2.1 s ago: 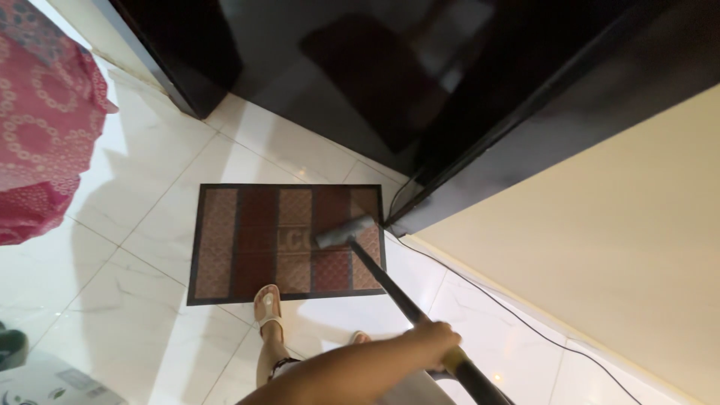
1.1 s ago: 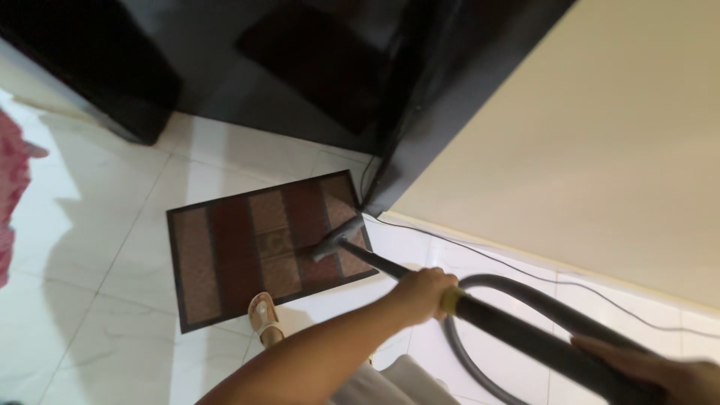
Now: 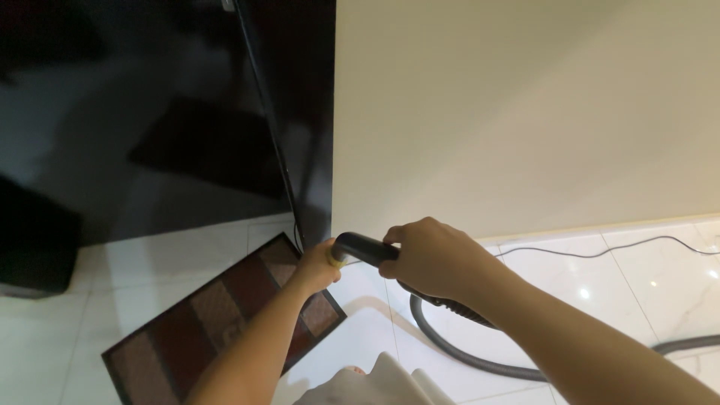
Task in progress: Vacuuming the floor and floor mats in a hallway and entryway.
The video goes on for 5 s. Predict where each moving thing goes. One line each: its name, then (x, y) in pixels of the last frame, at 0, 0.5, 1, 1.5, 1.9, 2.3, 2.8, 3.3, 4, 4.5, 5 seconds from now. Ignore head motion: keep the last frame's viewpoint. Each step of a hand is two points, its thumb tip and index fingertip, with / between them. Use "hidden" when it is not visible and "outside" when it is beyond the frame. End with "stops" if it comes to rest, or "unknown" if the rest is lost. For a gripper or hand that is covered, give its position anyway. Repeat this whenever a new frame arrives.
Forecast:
black vacuum wand with floor head and hose: (341, 250) (322, 259) (332, 243) (349, 249) (382, 238) (365, 243) (359, 262) (381, 246) (430, 252) (276, 349) outside
left hand: (338, 278)/(345, 251) (338, 283)/(332, 256) (354, 255)/(338, 248) (351, 271)/(349, 250) (382, 269)/(379, 240) (355, 279)/(345, 254) (350, 292)/(343, 256) (369, 276)/(373, 244) (424, 286)/(428, 246) (326, 329)/(313, 308) outside/(205, 402)
right hand: (384, 272)/(387, 260) (380, 288)/(361, 259) (409, 282)/(400, 270) (330, 275)/(327, 270) (364, 276)/(370, 280) (327, 287)/(323, 280) (335, 290)/(330, 282) (343, 274)/(340, 270) (379, 289)/(380, 281) (252, 365)/(255, 337) outside

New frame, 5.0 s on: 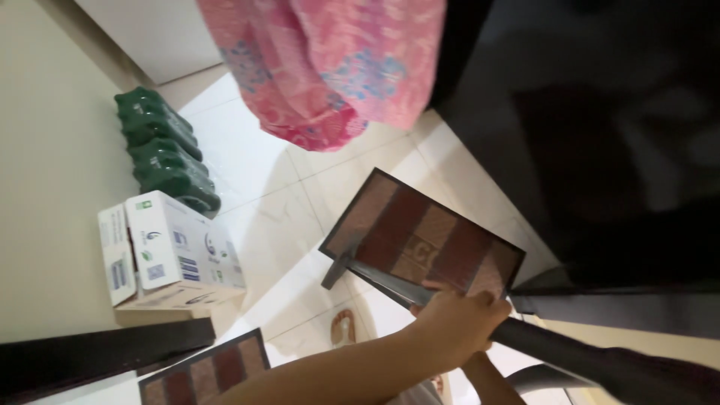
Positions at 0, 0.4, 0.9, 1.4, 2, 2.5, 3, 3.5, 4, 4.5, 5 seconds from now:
black vacuum wand with floor head and hose: (439, 301) (394, 275) (416, 267) (415, 258) (469, 265) (379, 208) (405, 175) (499, 179) (478, 181) (364, 245) (319, 215)
left hand: (486, 349)/(497, 310) (433, 311)/(444, 285) (468, 325)/(494, 288) (450, 299)/(473, 265) (461, 285)/(481, 260) (382, 231)/(401, 207) (406, 212)/(418, 174) (485, 234)/(522, 197) (463, 201)/(448, 202) (365, 249)/(359, 240) (317, 213)/(313, 216)
right hand: (405, 308)/(415, 282) (363, 300)/(371, 270) (249, 262)/(265, 230) (365, 296)/(379, 265) (568, 386)/(593, 366) (404, 280)/(411, 225) (424, 228)/(429, 184) (521, 250)/(533, 213) (532, 263)/(531, 218) (452, 292)/(427, 248) (374, 248)/(361, 206)

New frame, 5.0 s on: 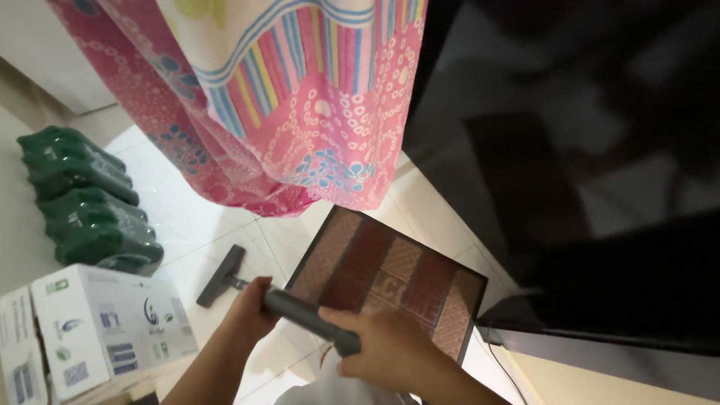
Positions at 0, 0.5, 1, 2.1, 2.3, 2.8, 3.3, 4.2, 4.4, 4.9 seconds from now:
black vacuum wand with floor head and hose: (277, 300) (265, 293) (272, 274) (431, 309) (409, 302) (475, 336) (443, 299) (449, 314) (445, 296) (449, 245)
left hand: (274, 281)/(270, 285) (258, 271)/(259, 279) (267, 256)/(268, 261) (423, 285)/(420, 296) (407, 282)/(405, 295) (483, 317)/(480, 327) (446, 287)/(433, 287) (444, 290)/(432, 289) (445, 274)/(432, 273) (448, 234)/(438, 238)
right hand: (344, 370)/(326, 311) (328, 363)/(308, 300) (335, 339)/(312, 281) outside/(488, 360) outside/(460, 357) outside outside/(478, 372) outside/(504, 378) (477, 398)/(492, 349) (473, 331)/(489, 288)

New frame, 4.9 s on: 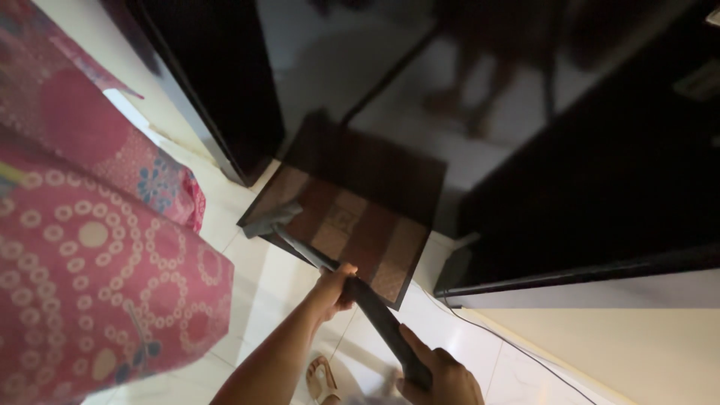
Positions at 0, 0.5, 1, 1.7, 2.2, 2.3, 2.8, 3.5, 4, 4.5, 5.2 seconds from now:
black vacuum wand with floor head and hose: (356, 287) (335, 265) (339, 264) (355, 219) (346, 253) (328, 245) (262, 242) (313, 331) (442, 392) outside outside
left hand: (354, 266)/(349, 273) (332, 246)/(332, 257) (335, 243)/(339, 250) (347, 210)/(346, 212) (335, 233)/(345, 240) (321, 236)/(321, 238) (259, 261)/(256, 237) (316, 336)/(314, 301) (430, 393)/(432, 368) outside outside
right hand: (407, 386)/(407, 324) (397, 359)/(391, 294) (410, 332)/(394, 277) (421, 239)/(411, 214) (413, 265)/(402, 259) (412, 275)/(397, 264) (337, 273)/(308, 230) outside/(365, 345) outside outside outside

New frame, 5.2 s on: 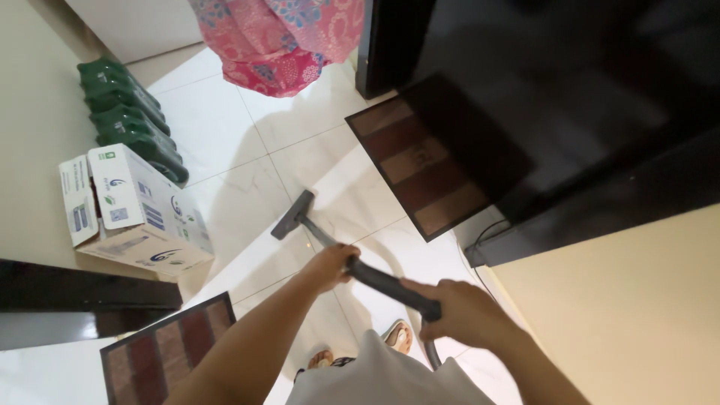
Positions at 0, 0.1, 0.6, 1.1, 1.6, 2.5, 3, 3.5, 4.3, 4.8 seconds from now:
black vacuum wand with floor head and hose: (356, 268) (350, 280) (372, 343) (268, 314) (263, 289) (241, 214) (241, 182) (135, 111) (82, 86) (122, 95)
white cardboard box: (129, 211) (129, 211) (129, 211) (129, 211) (129, 211) (129, 211) (129, 211) (130, 213) (141, 218) (141, 248)
left hand: (349, 279)/(359, 256) (344, 288)/(354, 264) (367, 363)/(380, 334) (275, 323)/(285, 300) (272, 303)/(275, 274) (242, 226)/(244, 204) (187, 219)/(187, 202) (137, 218)/(135, 214) (157, 220)/(159, 222) (169, 247)/(169, 250)
right hand: (428, 343)/(406, 285) (419, 365)/(396, 302) outside/(458, 366) (323, 399)/(312, 335) (316, 364)/(321, 302) (286, 247)/(278, 206) (267, 188)/(264, 181) (118, 116)/(126, 121) (88, 73)/(101, 77) (122, 88)/(139, 86)

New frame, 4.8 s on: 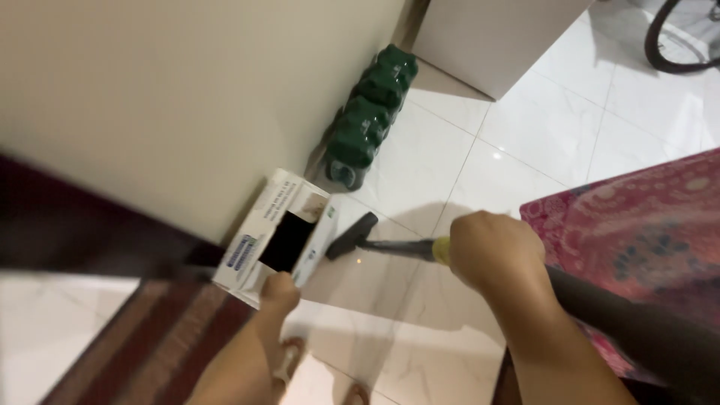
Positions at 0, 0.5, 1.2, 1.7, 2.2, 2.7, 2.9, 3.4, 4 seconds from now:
black vacuum wand with floor head and hose: (444, 251) (432, 322) (432, 361) (416, 362) (455, 348) (379, 329) (401, 303) (457, 359) (414, 306)
white cardboard box: (276, 242) (267, 339) (283, 375) (272, 401) stops
left hand: (294, 287)/(291, 283) (286, 389)/(286, 387) outside (331, 381)/(329, 348) (438, 404)/(441, 350) (392, 372)/(391, 333) (382, 373)/(384, 332) (412, 384)/(425, 344) (396, 387)/(408, 330)
right hand: (456, 252)/(472, 262) (454, 346)/(451, 333) (470, 384)/(455, 359) (445, 388)/(432, 352) (482, 374)/(463, 353) (385, 342)/(386, 339) (414, 317)/(403, 302) (489, 382)/(461, 345) (437, 328)/(420, 299)

